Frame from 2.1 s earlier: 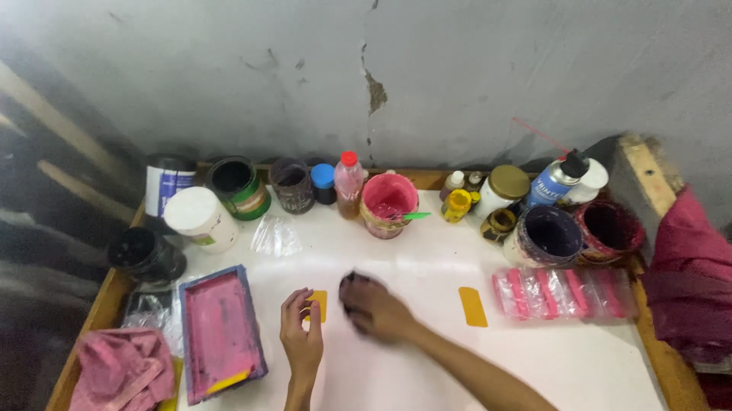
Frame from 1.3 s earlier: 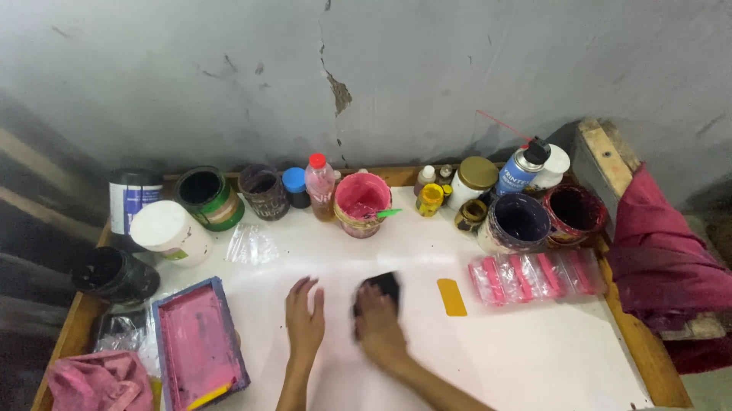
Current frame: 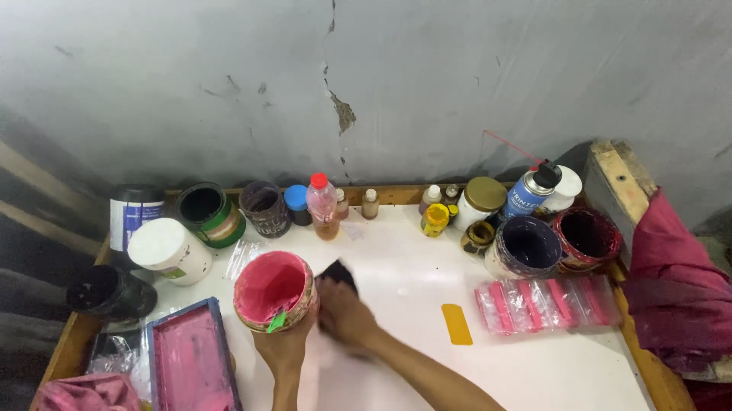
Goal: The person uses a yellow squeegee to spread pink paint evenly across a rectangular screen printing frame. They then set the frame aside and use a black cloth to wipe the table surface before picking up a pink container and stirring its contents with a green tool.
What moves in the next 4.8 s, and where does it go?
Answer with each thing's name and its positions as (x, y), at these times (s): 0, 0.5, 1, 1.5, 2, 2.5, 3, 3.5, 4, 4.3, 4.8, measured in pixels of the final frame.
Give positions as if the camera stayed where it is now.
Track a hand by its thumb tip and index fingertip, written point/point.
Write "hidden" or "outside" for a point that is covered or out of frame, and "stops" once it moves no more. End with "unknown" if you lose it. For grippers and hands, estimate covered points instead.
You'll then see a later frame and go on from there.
black cloth: (337, 285) (363, 250) (435, 275) (429, 333) (323, 387) (262, 355) (338, 301) (409, 288) (430, 380) (419, 315) (424, 278)
pink paint container: (276, 292) (275, 290) (369, 241) (370, 228) stops
green-handled stirring tool: (278, 319) (275, 316) (378, 251) (381, 246) stops
left hand: (317, 301)/(263, 290) (317, 300)/(274, 287) (401, 261)/(359, 231) (348, 300)/(330, 281) (294, 390)/(289, 370) (290, 401)/(283, 386) (302, 390)/(297, 371) (326, 365)/(319, 345) (346, 368)/(344, 353) (346, 362)/(342, 345) (407, 256)/(358, 219)
right hand: (316, 311)/(314, 284) (343, 270)/(344, 245) (416, 289)/(421, 266) (398, 351)/(408, 322) outside/(309, 410) (279, 396)/(251, 385) (320, 330)/(321, 299) (392, 309)/(394, 282) outside/(415, 384) (399, 336)/(400, 308) (410, 289)/(409, 271)

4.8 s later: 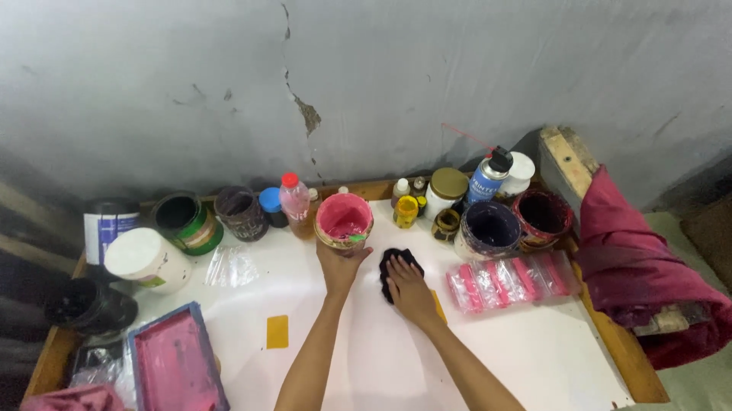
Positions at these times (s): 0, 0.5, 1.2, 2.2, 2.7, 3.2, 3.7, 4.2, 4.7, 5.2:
black cloth: (399, 267) (408, 305) stops
pink paint container: (343, 223) (353, 256) (363, 305) (349, 301) (359, 304) (360, 303) (368, 304) (374, 302) (368, 301) (359, 305)
green-handled stirring tool: (353, 237) (363, 288) (381, 359) (381, 356) (369, 334) (381, 341) (389, 330) (406, 324) (406, 330) (374, 342)
left hand: (378, 245)/(330, 214) (370, 282)/(328, 246) (371, 323)/(335, 290) (367, 325)/(315, 288) (367, 326)/(328, 285) (374, 332)/(336, 281) (375, 325)/(341, 287) (378, 316)/(351, 283) (384, 323)/(342, 283) (369, 339)/(337, 280)
right hand: (387, 278)/(385, 262) (379, 319)/(393, 281) (373, 363)/(370, 347) (373, 356)/(363, 340) (370, 340)/(359, 323) (388, 351)/(371, 342) (394, 338)/(378, 322) (403, 331)/(393, 315) (401, 324)/(392, 323) (371, 350)/(360, 336)

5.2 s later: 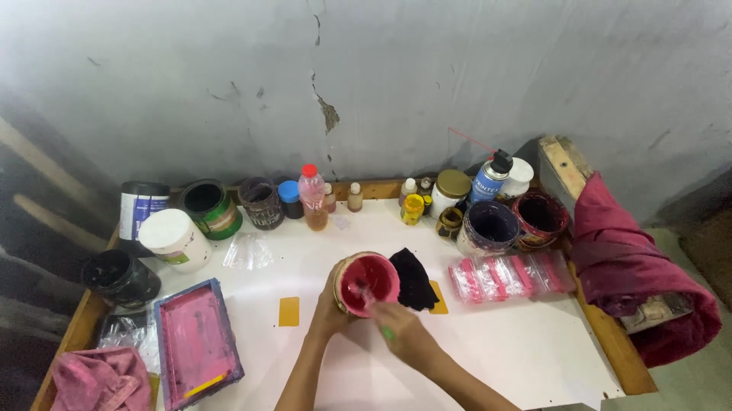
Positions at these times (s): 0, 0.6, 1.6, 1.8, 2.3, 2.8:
black cloth: (414, 280) (414, 280) (414, 280) (414, 280) (402, 286) (395, 327)
pink paint container: (366, 284) (372, 291) (356, 253) (350, 236) (345, 222) (345, 222)
green-handled stirring tool: (379, 316) (387, 301) (383, 263) (377, 239) (368, 224) (368, 224)
left hand: (375, 313)/(348, 259) (379, 320)/(366, 263) (383, 271)/(337, 234) (377, 252)/(339, 216) (375, 295)/(378, 275) (363, 327)/(364, 323)
right hand: (376, 323)/(366, 308) (403, 318)/(380, 303) (372, 271)/(397, 250) (404, 252)/(416, 245) (386, 311)/(377, 298) (408, 353)/(388, 329)

